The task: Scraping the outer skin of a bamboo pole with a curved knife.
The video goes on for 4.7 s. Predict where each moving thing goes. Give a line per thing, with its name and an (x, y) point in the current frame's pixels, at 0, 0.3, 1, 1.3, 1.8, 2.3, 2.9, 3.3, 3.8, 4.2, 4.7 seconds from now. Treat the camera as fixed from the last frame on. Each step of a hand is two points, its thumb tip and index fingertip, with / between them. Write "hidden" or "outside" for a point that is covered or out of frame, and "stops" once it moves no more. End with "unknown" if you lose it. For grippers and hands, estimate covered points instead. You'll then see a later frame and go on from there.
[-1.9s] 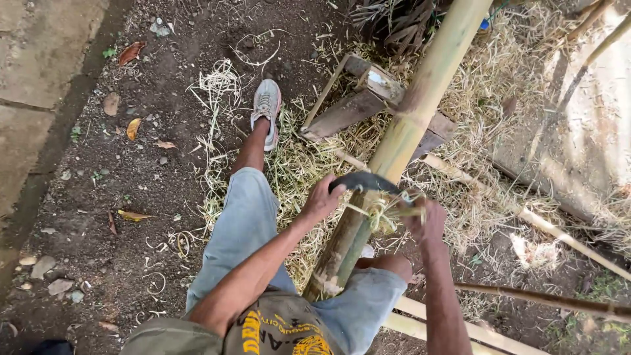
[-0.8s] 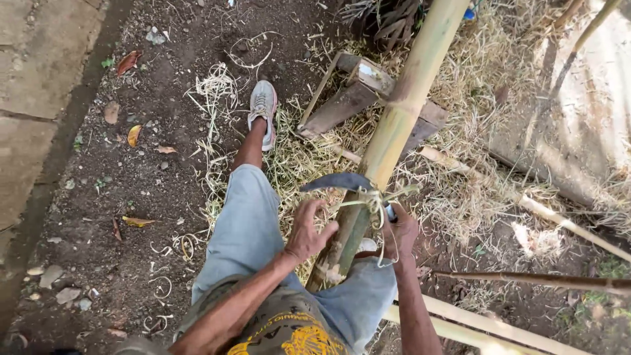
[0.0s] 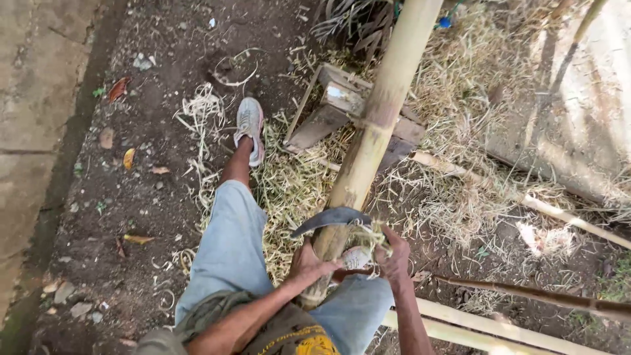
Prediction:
curved knife: (341, 215) (355, 182) (352, 203) (345, 220) (363, 160) (342, 225) (360, 180) (348, 215) (359, 153) (335, 225) (362, 164)
thick bamboo pole: (371, 146) (366, 154) (363, 163) stops
left hand: (341, 264)/(314, 239) (327, 244)/(322, 241) (329, 206)/(329, 198) (322, 227)/(325, 218) (339, 164)/(335, 161) (321, 231)/(318, 227) (341, 185)/(337, 180) (325, 224)/(320, 218) (335, 158)/(330, 155) (313, 232)/(309, 228) (335, 170)/(333, 172)
right hand: (378, 238)/(377, 227) (381, 201)/(386, 197) (368, 216)/(372, 212) (362, 233)/(368, 227) (379, 174)/(391, 169) (362, 237)/(371, 230) (374, 197)/(377, 198) (368, 226)/(376, 218) (379, 168)/(388, 164) (360, 233)/(370, 227) (380, 177)/(391, 175)

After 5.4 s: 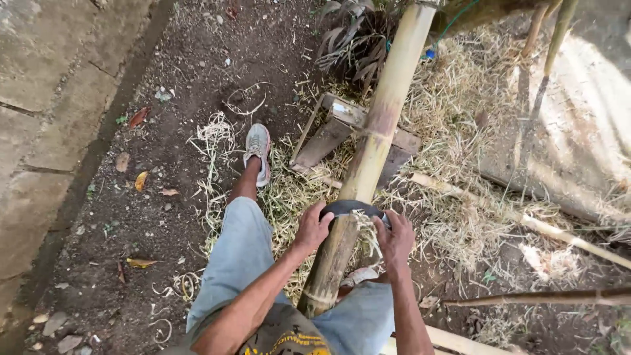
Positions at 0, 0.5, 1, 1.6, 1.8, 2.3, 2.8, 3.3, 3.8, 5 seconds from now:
curved knife: (354, 206) (366, 151) (345, 198) (368, 152) (352, 189) (359, 177) (352, 186) (338, 215) (365, 162) (341, 200)
left hand: (331, 214)/(326, 214) (344, 156)/(338, 155) (323, 205)/(322, 206) (346, 155)/(342, 151) (330, 190)/(331, 192) (334, 183)/(331, 186) (330, 188)/(331, 190) (320, 218)/(315, 217) (340, 170)/(337, 170) (323, 203)/(322, 208)
right hand: (373, 220)/(385, 213) (387, 159)/(399, 156) (369, 219)/(377, 212) (387, 165)/(396, 170) (372, 205)/(382, 207) (378, 189)/(389, 190) (373, 201)/(385, 201) (362, 234)/(372, 227) (383, 172)/(398, 167) (367, 210)/(379, 208)

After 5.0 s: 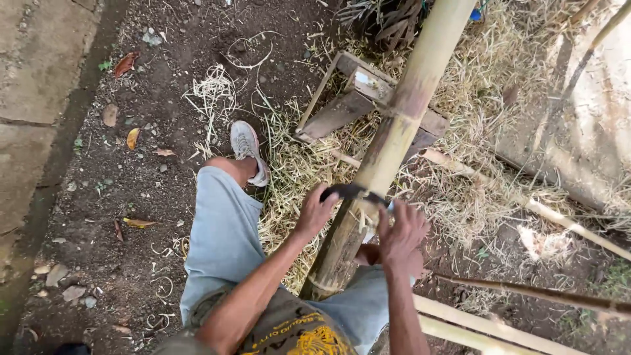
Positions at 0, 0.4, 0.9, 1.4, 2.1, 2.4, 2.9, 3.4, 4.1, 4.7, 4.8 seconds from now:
curved knife: (355, 191) (348, 201) (365, 167) (342, 211) (358, 182) (366, 173) (381, 142) (387, 140) (391, 164) (363, 174) (366, 172)
thick bamboo pole: (390, 143) (390, 143) (390, 143) (390, 143) (392, 144) (396, 130) (399, 118) (402, 121) (397, 133) (398, 141) (398, 139)
left hand: (335, 194)/(333, 197) (327, 209)/(324, 212) (341, 175)/(339, 175) (322, 215)/(319, 214) (337, 298)/(330, 262) (343, 287)/(330, 252) (351, 242)/(326, 212) (359, 263)/(327, 225) (357, 266)/(326, 236) (336, 287)/(322, 250) (339, 270)/(330, 240)
right hand: (382, 204)/(396, 203) (372, 211)/(386, 205) (387, 177)/(400, 174) (366, 223)/(380, 217) (377, 215)/(381, 220) (383, 207)/(383, 210) (394, 187)/(389, 200) (393, 192)/(386, 201) (390, 211)/(380, 224) (381, 205)/(385, 206) (387, 200)/(392, 203)

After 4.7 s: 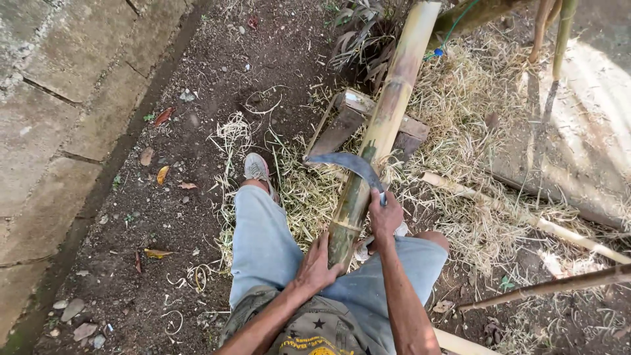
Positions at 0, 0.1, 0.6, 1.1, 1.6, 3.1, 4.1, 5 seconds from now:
curved knife: (357, 165) (360, 163) (374, 133) (372, 134) (355, 179) (356, 175) (353, 181) (387, 130)
left hand: (339, 265)/(325, 231) (341, 246)/(331, 219) (351, 141)/(349, 131) (350, 141)/(347, 141) (335, 182)/(334, 178) (332, 180)/(334, 177) (333, 186)/(332, 186) (367, 131)/(366, 131)
right hand: (375, 190)/(380, 194) (380, 185)/(386, 190) (392, 142)/(402, 143) (389, 145)/(401, 148) (375, 191)/(385, 191) (378, 189)/(388, 190) (375, 192)/(387, 196) (393, 140)/(411, 146)

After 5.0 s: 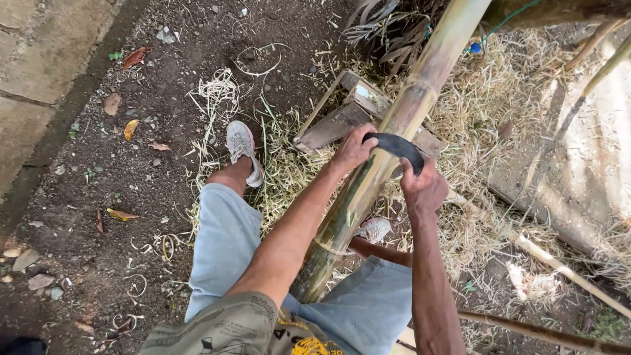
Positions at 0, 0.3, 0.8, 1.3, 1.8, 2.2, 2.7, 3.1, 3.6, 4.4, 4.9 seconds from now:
curved knife: (397, 145) (363, 204) (378, 174) (387, 156) (361, 198) (399, 139) (356, 190) (357, 188) (378, 155) (349, 197) (379, 151)
left hand: (374, 140)/(373, 140) (343, 193)/(343, 197) (353, 170)/(354, 172) (361, 150)/(362, 153) (335, 197)/(334, 199) (372, 134)/(373, 138) (334, 186)/(335, 189) (336, 186)/(337, 188) (352, 152)/(347, 157) (326, 194)/(320, 199) (355, 148)/(348, 155)
right hand: (403, 160)/(421, 170) (370, 218)/(387, 230) (387, 187)/(402, 197) (397, 169)/(410, 179) (369, 213)/(388, 217) (405, 150)/(425, 158) (366, 204)/(386, 210) (365, 206)/(382, 208) (406, 187)/(409, 170) (375, 229)/(383, 216) (407, 175)/(416, 176)

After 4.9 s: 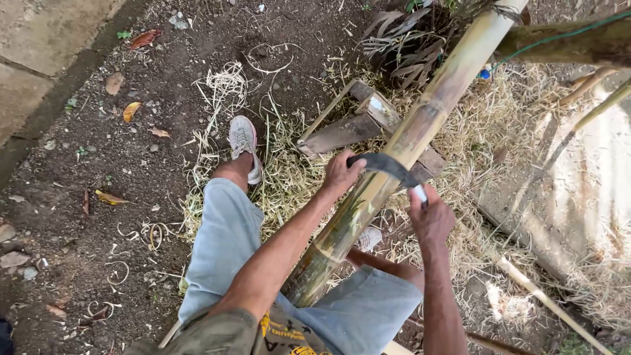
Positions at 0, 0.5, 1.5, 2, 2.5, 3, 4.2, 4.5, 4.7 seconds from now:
curved knife: (387, 165) (361, 191) (388, 159) (349, 214) (377, 173) (348, 202) (365, 203) (355, 224) (379, 188)
left hand: (365, 160)/(357, 165) (337, 190)/(333, 194) (367, 156)/(359, 157) (324, 213)/(315, 211) (353, 174)/(344, 174) (325, 203)/(322, 203) (341, 204)/(336, 204) (330, 223)/(322, 222) (355, 188)/(349, 191)
right hand: (413, 191)/(421, 194) (386, 222)/(394, 212) (413, 182)/(417, 174) (375, 243)/(380, 226) (405, 194)/(407, 192) (377, 224)/(384, 211) (383, 227)/(390, 230) (374, 242)/(382, 240) (399, 205)/(403, 209)

